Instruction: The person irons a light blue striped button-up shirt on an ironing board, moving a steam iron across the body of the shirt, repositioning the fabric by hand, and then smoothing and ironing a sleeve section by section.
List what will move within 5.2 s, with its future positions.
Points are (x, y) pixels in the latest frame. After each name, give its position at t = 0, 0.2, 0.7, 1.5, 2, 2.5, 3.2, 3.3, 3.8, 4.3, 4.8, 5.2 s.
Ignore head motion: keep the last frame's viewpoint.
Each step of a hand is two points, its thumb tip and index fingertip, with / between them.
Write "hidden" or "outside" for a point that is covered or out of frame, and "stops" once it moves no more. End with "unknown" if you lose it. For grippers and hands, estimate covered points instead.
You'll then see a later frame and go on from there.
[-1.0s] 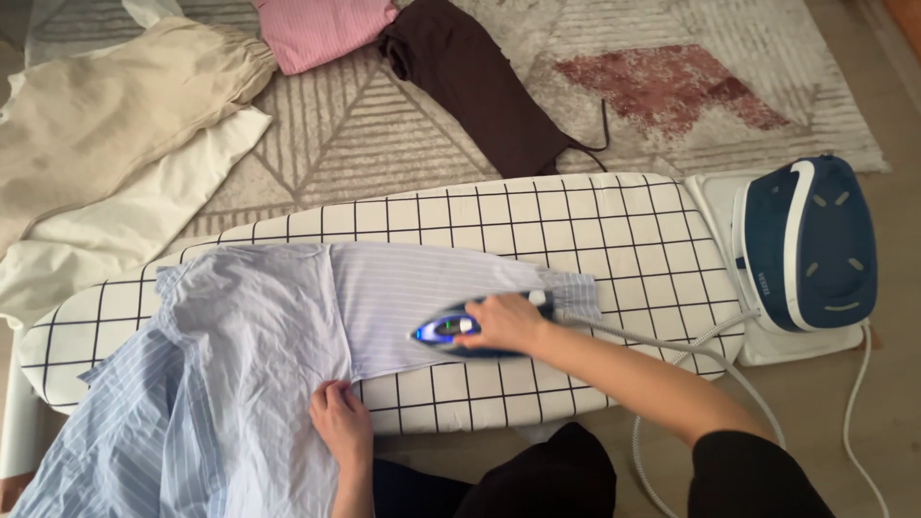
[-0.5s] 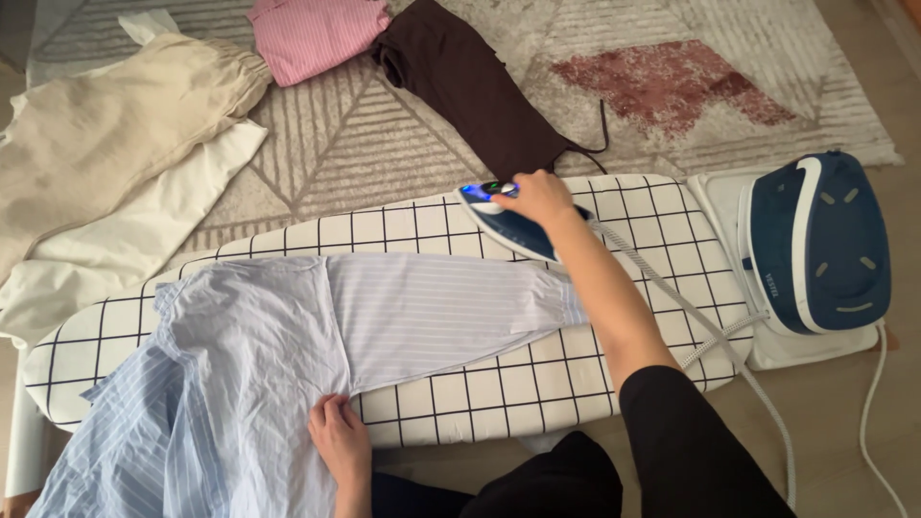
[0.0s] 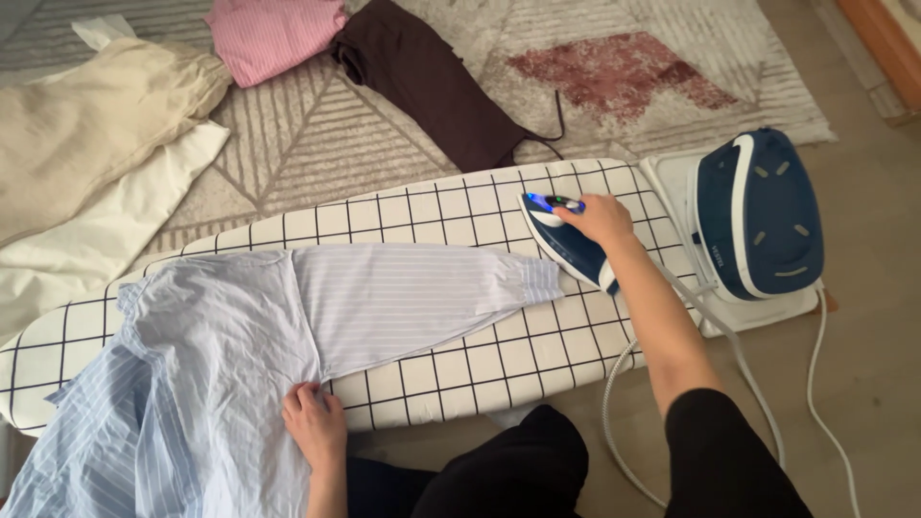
blue and white steam iron: (571, 242) (586, 248) (606, 231) (613, 253) (621, 257) (572, 333) (565, 267) (569, 265) (573, 320) (556, 270) (568, 317) (542, 220)
light blue striped shirt: (237, 367) (237, 367) (235, 366) (251, 339) (243, 347) (244, 354) (251, 349) stops
left hand: (325, 395)/(316, 387) (327, 392)/(316, 384) (509, 318)/(522, 293) (554, 314)/(550, 288) (523, 275)/(521, 267) (525, 264)/(516, 263) (488, 259)/(487, 254) (475, 277)/(475, 271) (451, 335)/(449, 325) (452, 338)/(450, 329) (455, 346)/(449, 329) (456, 348)/(450, 330)
right hand: (554, 213)/(582, 212) (576, 211)/(601, 222) (634, 228)/(630, 234) (638, 269)/(642, 263) (642, 275)/(635, 278) (571, 319)/(579, 328) (557, 228)/(578, 250) (558, 234)/(574, 265) (569, 292)/(589, 307) (549, 232)/(564, 258) (559, 291)/(576, 303) (534, 182)/(552, 206)

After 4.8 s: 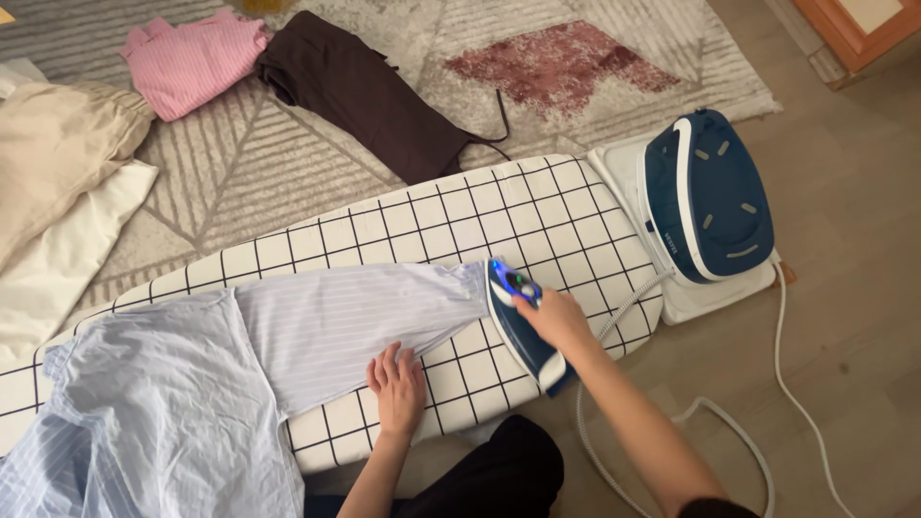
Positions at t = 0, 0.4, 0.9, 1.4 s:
blue and white steam iron: (527, 324) (492, 226) (530, 337) (504, 262)
right hand: (514, 298)/(535, 307) (479, 189)/(500, 211) (518, 311)/(537, 317) (490, 229)/(513, 254)

